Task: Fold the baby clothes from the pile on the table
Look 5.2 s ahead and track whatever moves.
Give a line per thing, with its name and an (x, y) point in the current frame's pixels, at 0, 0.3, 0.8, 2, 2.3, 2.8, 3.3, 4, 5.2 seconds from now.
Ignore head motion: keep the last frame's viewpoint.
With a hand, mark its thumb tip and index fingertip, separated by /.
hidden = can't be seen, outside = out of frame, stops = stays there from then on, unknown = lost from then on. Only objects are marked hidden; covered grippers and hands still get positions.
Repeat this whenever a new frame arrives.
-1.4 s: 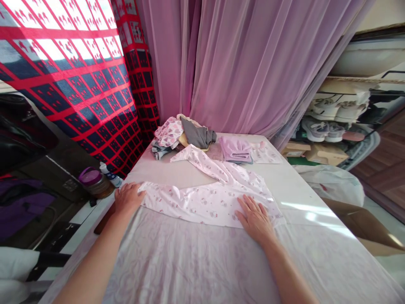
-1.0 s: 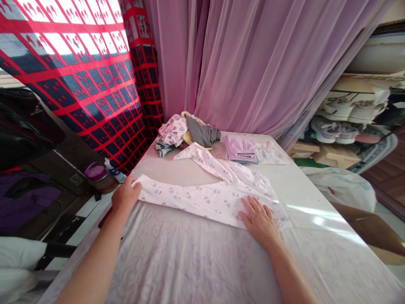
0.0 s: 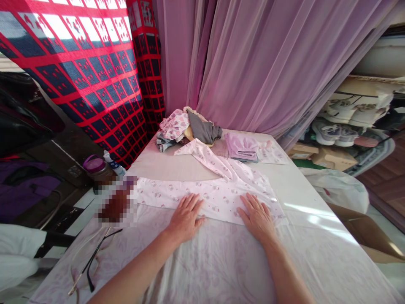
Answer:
left hand: (203, 218)/(204, 201) (176, 210)/(177, 206) (171, 206)/(172, 209) (171, 206)/(173, 209) (170, 207)/(173, 208) (171, 208)/(173, 211) (148, 195)/(149, 190) (131, 190)/(134, 181) (169, 206)/(165, 208)
right hand: (241, 208)/(240, 197) (234, 213)/(230, 207) (222, 214)/(217, 215) (194, 183)/(190, 182) (184, 183)/(184, 185) (185, 178)/(185, 179) (183, 213)/(181, 215) (179, 213)/(176, 213) (177, 209)/(180, 212)

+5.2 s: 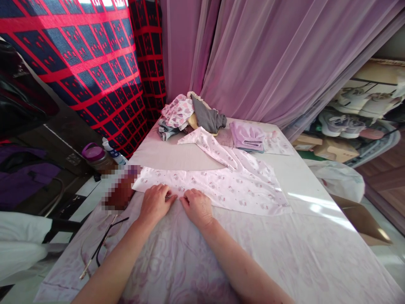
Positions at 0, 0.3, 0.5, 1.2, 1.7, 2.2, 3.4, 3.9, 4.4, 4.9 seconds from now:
left hand: (174, 195)/(169, 197) (163, 193)/(160, 196) (162, 192)/(163, 193) (205, 215)/(209, 200) (206, 218)/(211, 203) (195, 210)/(201, 194) (185, 199)/(184, 185) (186, 199)/(185, 186) (188, 200)/(188, 187) (176, 191)/(178, 185)
right hand: (182, 198)/(185, 200) (200, 203)/(201, 208) (210, 198)/(211, 203) (214, 203)/(215, 206) (244, 198)/(242, 201) (255, 193)/(252, 195) (192, 170)/(190, 169) (183, 174)/(186, 177) (189, 169)/(186, 168) (192, 186)/(188, 178)

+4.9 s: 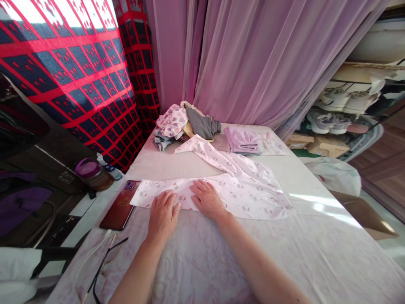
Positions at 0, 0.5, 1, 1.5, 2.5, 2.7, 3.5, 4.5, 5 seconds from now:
left hand: (177, 203)/(178, 196) (144, 182)/(142, 178) (142, 177)/(141, 176) (175, 187)/(176, 179) (181, 194)/(177, 181) (193, 200)/(192, 186) (186, 199)/(182, 185) (220, 194)/(216, 180) (219, 195)/(217, 182)
right hand: (193, 196)/(189, 188) (193, 197)/(189, 189) (193, 197)/(189, 189) (193, 196)/(189, 188) (209, 211)/(208, 194) (218, 206)/(217, 192) (253, 207)/(254, 193) (248, 210)/(250, 196) (268, 202)/(265, 195)

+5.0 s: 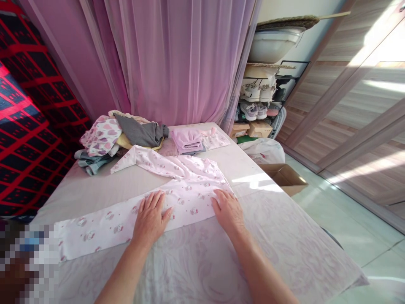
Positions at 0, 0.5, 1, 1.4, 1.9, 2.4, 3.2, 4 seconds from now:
left hand: (169, 208)/(165, 194) (168, 208)/(166, 196) (169, 210)/(168, 196) (169, 210)/(168, 196) (170, 210)/(168, 197) (175, 210)/(173, 196) (214, 213)/(216, 198) (194, 172)/(195, 166)
right hand: (214, 198)/(213, 191) (228, 188)/(229, 187) (225, 183)/(226, 186) (221, 176)/(223, 177) (210, 162)/(210, 157) (206, 158)/(207, 157) (201, 159)/(199, 156) (211, 204)/(215, 210)

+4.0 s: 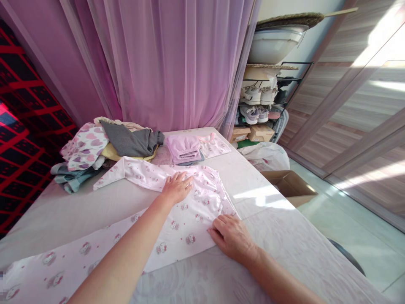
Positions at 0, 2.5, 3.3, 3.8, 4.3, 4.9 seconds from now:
light pink printed baby pants: (178, 207) (171, 204) (170, 205) (171, 204) (171, 204) (166, 212)
left hand: (191, 186)/(192, 178) (160, 197)/(167, 194) (162, 200)/(171, 193) (160, 199)/(169, 194) (136, 169)/(143, 166) (98, 183)/(98, 186)

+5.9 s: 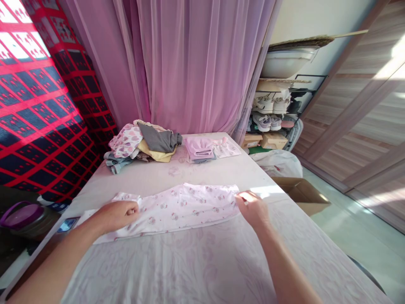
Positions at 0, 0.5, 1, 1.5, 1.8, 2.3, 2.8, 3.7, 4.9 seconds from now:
light pink printed baby pants: (174, 209) (178, 208) (180, 208) (180, 209) (181, 208) (186, 210) (180, 211) (186, 210) (189, 211)
left hand: (136, 213)/(135, 217) (186, 184)/(181, 190) (191, 186)/(187, 196) (185, 188)/(188, 185) (184, 186)/(185, 186) (189, 190)/(187, 189) (182, 191)/(179, 191) (196, 182)/(193, 186) (191, 198)/(191, 197)
right hand: (238, 196)/(235, 200) (234, 195)/(237, 193) (241, 202)/(238, 200) (238, 198)/(240, 194) (236, 201)/(238, 202) (245, 212)/(251, 204) (248, 208)/(251, 201) (250, 204)/(251, 199) (247, 207)/(251, 214)

